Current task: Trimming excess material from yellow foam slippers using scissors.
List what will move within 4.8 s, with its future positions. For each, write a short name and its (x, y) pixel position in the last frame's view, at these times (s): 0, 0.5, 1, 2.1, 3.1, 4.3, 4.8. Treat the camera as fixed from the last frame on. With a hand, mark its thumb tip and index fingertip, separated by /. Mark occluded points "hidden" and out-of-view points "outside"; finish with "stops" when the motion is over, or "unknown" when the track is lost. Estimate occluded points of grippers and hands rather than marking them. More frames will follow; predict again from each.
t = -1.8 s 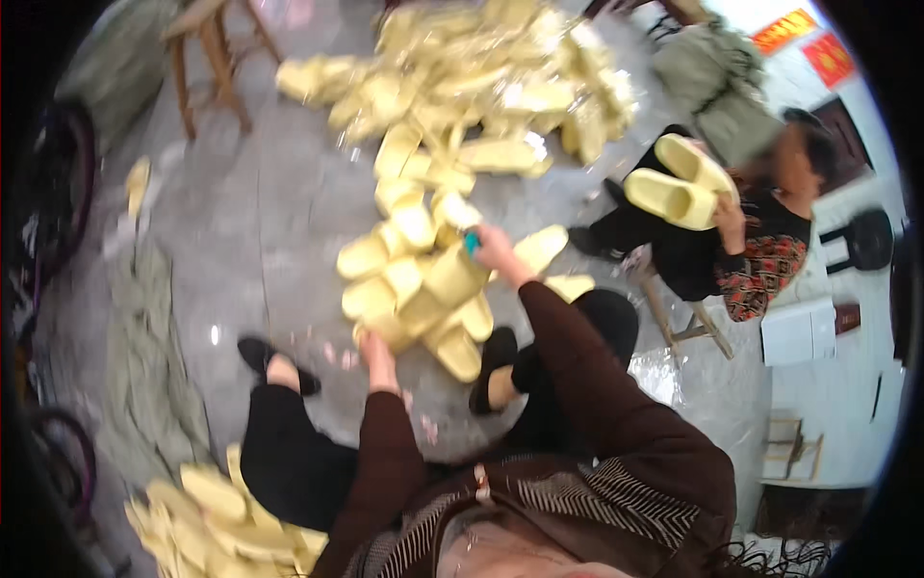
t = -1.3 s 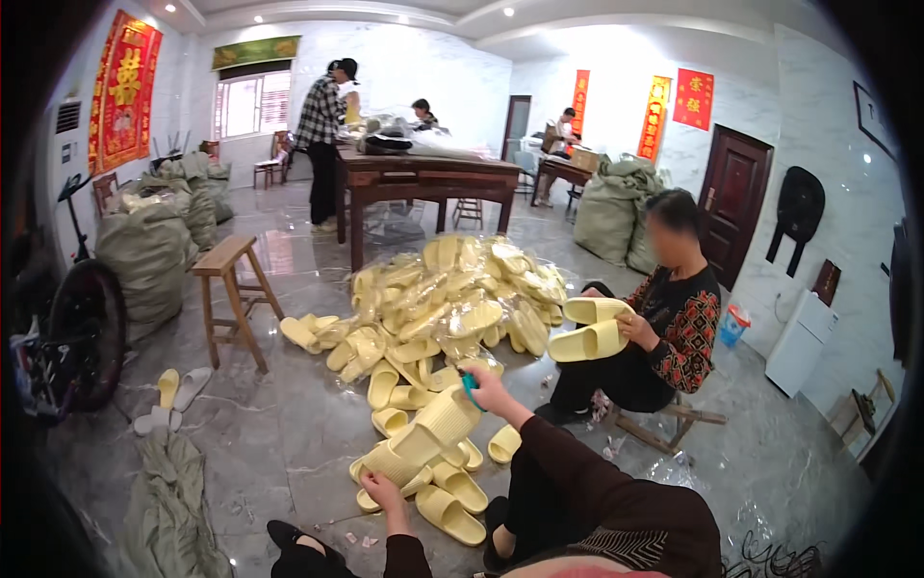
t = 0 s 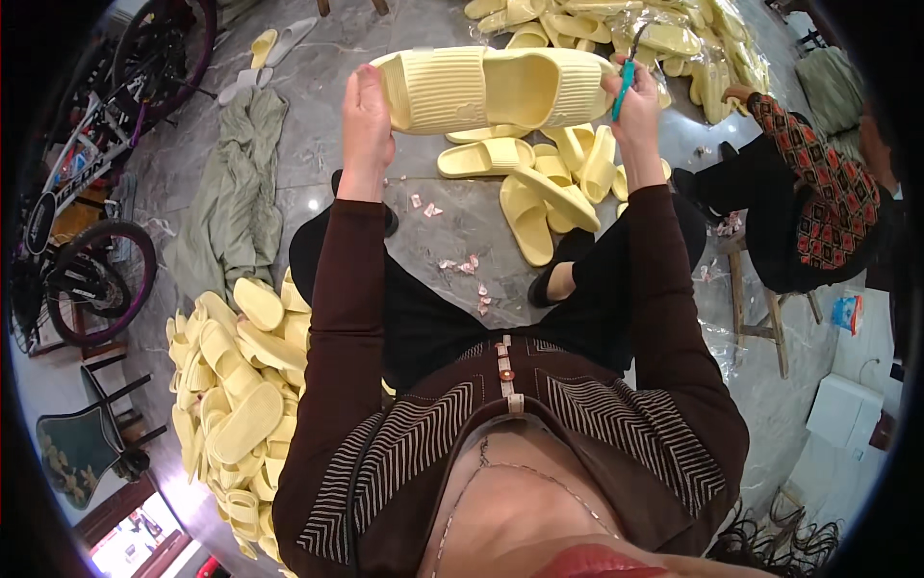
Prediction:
teal-handled scissors: (627, 74) (591, 91) (570, 155) (533, 167) (509, 164) (546, 140) (528, 178)
yellow foam slipper: (445, 91) (454, 111) (160, 285) hidden hidden hidden hidden
yellow foam slipper: (549, 87) (538, 108) (171, 229) hidden hidden hidden hidden
yellow foam slipper: (556, 198) (556, 198) (553, 190) (524, 188) (484, 190) (517, 121) (485, 170)
yellow foam slipper: hidden hidden hidden hidden hidden (522, 200) (449, 211)
left hand: (359, 68)/(385, 66) (405, 83)/(405, 83) (143, 336)/(130, 331) (434, 152)/(432, 146) (468, 144)/(459, 134) (495, 181)/(496, 180) (455, 184)/(452, 191)
right hand: (606, 78)/(617, 60) (578, 87)/(583, 74) (574, 156)/(576, 154) (535, 172)/(529, 153) (500, 180)/(495, 143) (551, 118)/(537, 117) (515, 174)/(521, 172)

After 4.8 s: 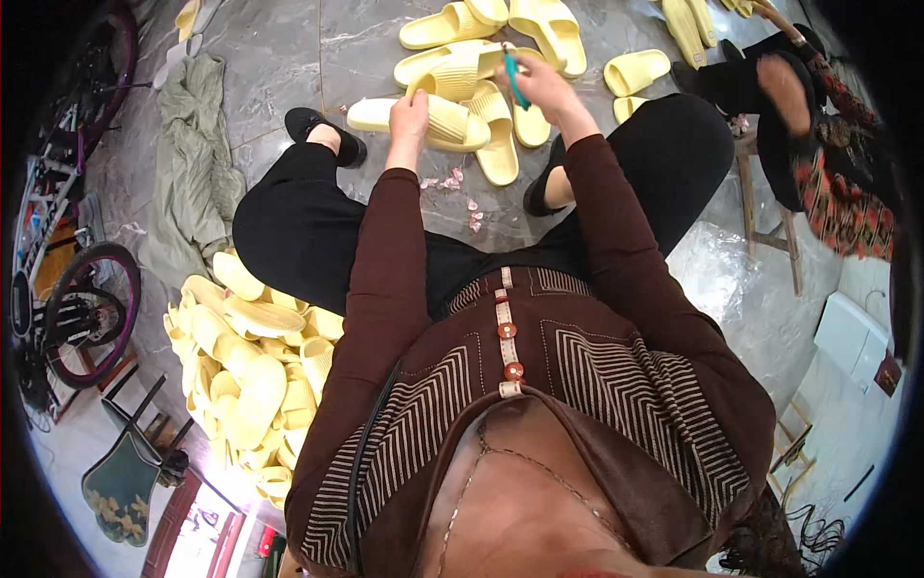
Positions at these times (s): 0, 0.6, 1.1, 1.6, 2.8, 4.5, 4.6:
teal-handled scissors: (513, 75) (487, 123) (469, 77) (415, 68) outside (634, 6) (614, 4)
yellow foam slipper: (459, 71) (466, 91) (409, 83) (388, 14) (473, 79) (539, 15) (524, 8)
yellow foam slipper: (424, 123) (408, 125) (315, 18) outside (351, 8) (429, 53) (419, 43)
left hand: (426, 92)/(424, 100) (408, 120)/(409, 117) (341, 57)/(345, 42) (287, 3)/outside outside (378, 47)/(395, 47) (357, 32)/(386, 32)
right hand: (497, 71)/(504, 69) (472, 132)/(475, 124) (464, 83)/(441, 81) (426, 76)/(377, 73) outside (611, 8)/outside (593, 7)/outside

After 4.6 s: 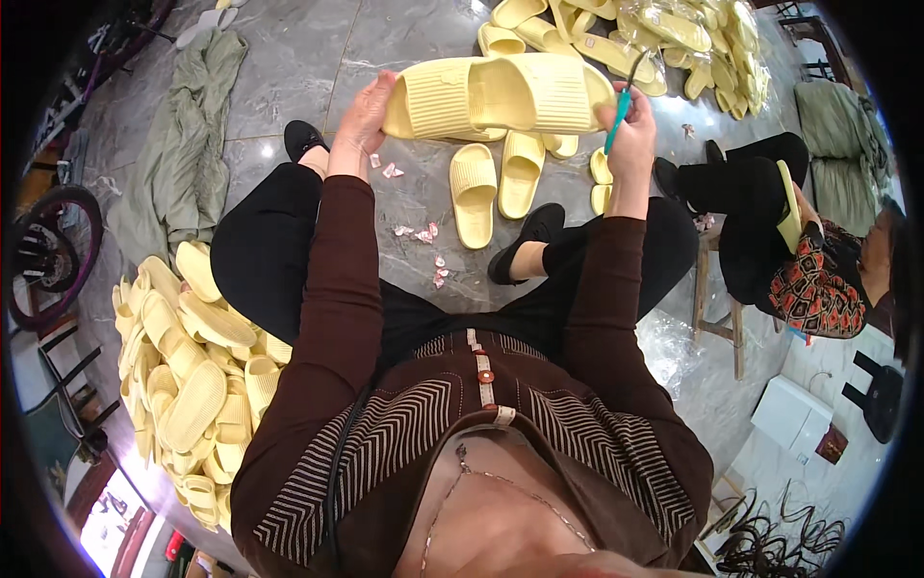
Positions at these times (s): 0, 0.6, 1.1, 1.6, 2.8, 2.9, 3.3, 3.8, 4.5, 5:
teal-handled scissors: (622, 105) (587, 100) (519, 184) (495, 206) (521, 130) (531, 112) (654, 95) hidden hidden hidden
yellow foam slipper: (541, 92) (531, 97) (97, 300) hidden hidden hidden hidden hidden hidden hidden
yellow foam slipper: (437, 100) (454, 109) (98, 347) hidden hidden hidden hidden hidden hidden hidden
yellow foam slipper: (474, 195) (474, 195) (474, 195) (474, 195) (430, 122) (394, 102) (370, 121) (426, 114) (465, 237) (465, 237)
yellow foam slipper: (521, 172) (521, 172) (521, 172) (521, 172) (521, 173) (528, 162) (572, 100) (633, 130) (558, 159) (553, 167)
left hand: (387, 71)/(410, 78) (416, 85)/(421, 81) (90, 373)/(82, 389) (281, 68)/(257, 53) (421, 131)/(433, 121) (397, 108)/(427, 101) (355, 110)/(401, 90) (398, 114)/(412, 115) (481, 115)/(472, 98) (536, 162)/(529, 146)
right hand: (602, 106)/(617, 88) (567, 98)/(574, 82) (514, 181)/(526, 176) (491, 207)/(490, 207) (524, 129)/(525, 123) (533, 110)/(535, 104) (633, 85)/(644, 75) (592, 105)/(573, 80) (529, 129)/(509, 116) (516, 136)/(491, 124)

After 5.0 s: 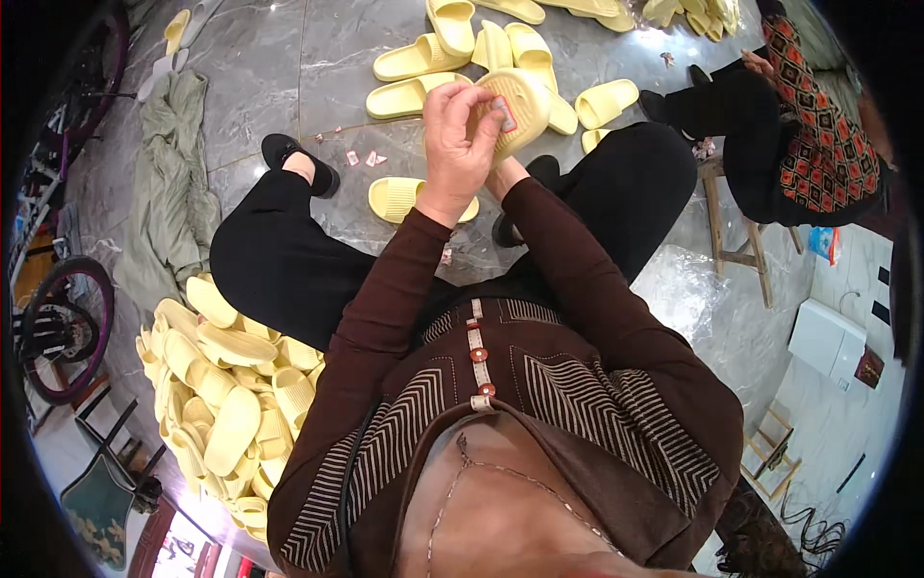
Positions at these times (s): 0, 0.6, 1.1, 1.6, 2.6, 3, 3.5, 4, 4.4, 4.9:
teal-handled scissors: hidden hidden hidden hidden (510, 132) (525, 107) (501, 92) (507, 81) (472, 88) (465, 93)
yellow foam slipper: (419, 201) (419, 201) (419, 201) (419, 201) (427, 200) (365, 116) (461, 99) (469, 94) (435, 115) (436, 116)
yellow foam slipper: (513, 110) (493, 114) (483, 115) (489, 107) (481, 106) (466, 86) (397, 84) (414, 64) hidden hidden
left hand: (498, 111)/(487, 96) (465, 103)/(462, 103) (456, 91)/(458, 83) (420, 88)/(431, 84) (398, 194)/(403, 187) (370, 136)/(371, 128) (452, 157)/(462, 135) (429, 164)/(436, 156) (404, 59)/(402, 49) (405, 69)/(403, 59)
right hand: (480, 93)/(453, 88) (472, 98)/(447, 95) (459, 90)/(439, 91) (466, 99)/(445, 100) (495, 103)/(483, 100) (513, 91)/(518, 88) (483, 83)/(484, 78) (485, 78)/(503, 65) (447, 101)/(460, 70) (443, 106)/(460, 67)

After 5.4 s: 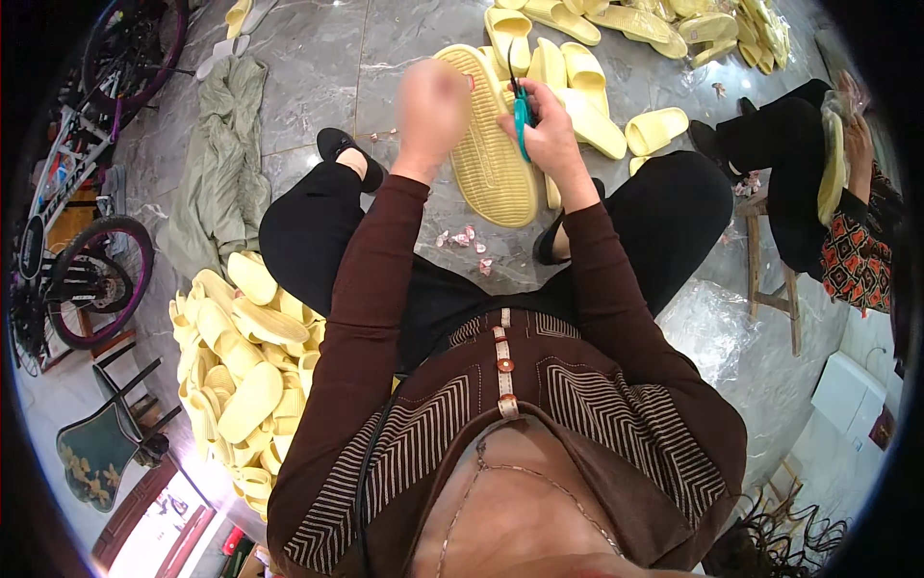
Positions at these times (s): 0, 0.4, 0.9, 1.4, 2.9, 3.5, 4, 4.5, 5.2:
teal-handled scissors: (514, 112) (513, 113) (527, 106) (522, 111) (580, 90) (583, 92) (563, 100) (561, 107) (648, 91)
yellow foam slipper: (487, 137) (487, 141) (491, 134) (492, 140) (518, 110) (521, 111) (512, 112) (503, 110) (565, 36)
yellow foam slipper: hidden hidden hidden hidden (456, 83) (459, 79) (441, 91) (447, 77) (491, 97)
left hand: (456, 84)/(449, 81) (450, 84)/(450, 79) (451, 79)/(451, 65) (463, 91)/(458, 82) (400, 131)/(400, 124) (426, 168)/(421, 167) (468, 130)/(471, 104) (476, 139)/(465, 112) (426, 134)/(429, 126)

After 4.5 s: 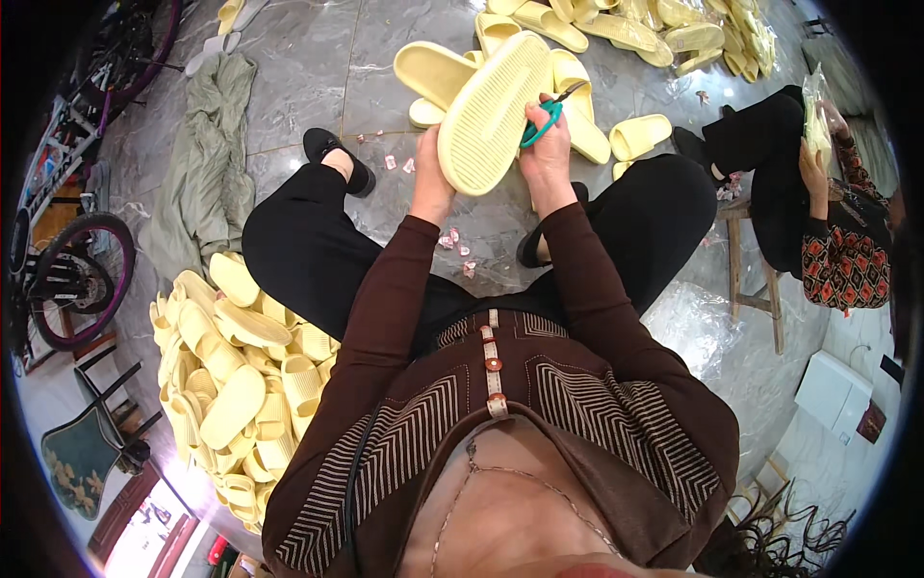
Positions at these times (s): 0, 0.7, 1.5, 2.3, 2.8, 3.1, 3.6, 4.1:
teal-handled scissors: (550, 111) (637, 98) (581, 93) (570, 87) (576, 93) (542, 140) (541, 116) (540, 112)
yellow foam slipper: (494, 113) (560, 42) (515, 115) (405, 124) hidden hidden hidden hidden
yellow foam slipper: (440, 78) (483, 99) (423, 116) (338, 136) hidden hidden hidden hidden
yellow foam slipper: hidden (530, 164) (530, 164) (530, 164) (530, 164) (530, 155) (510, 121) (484, 118)
left hand: (467, 140)/(456, 114) (417, 134)/(420, 126) (344, 101)/(346, 85) (305, 141)/(279, 136) (171, 415)/(166, 390) (240, 182)/(244, 168) (429, 126)/(423, 119) (410, 114)/(377, 81)
right hand: (529, 106)/(537, 95) (623, 79)/(643, 75) (559, 87)/(565, 76) (553, 76)/(552, 67) (567, 92)/(570, 90) (540, 140)/(553, 137) (532, 118)/(546, 110) (522, 115)/(512, 96)

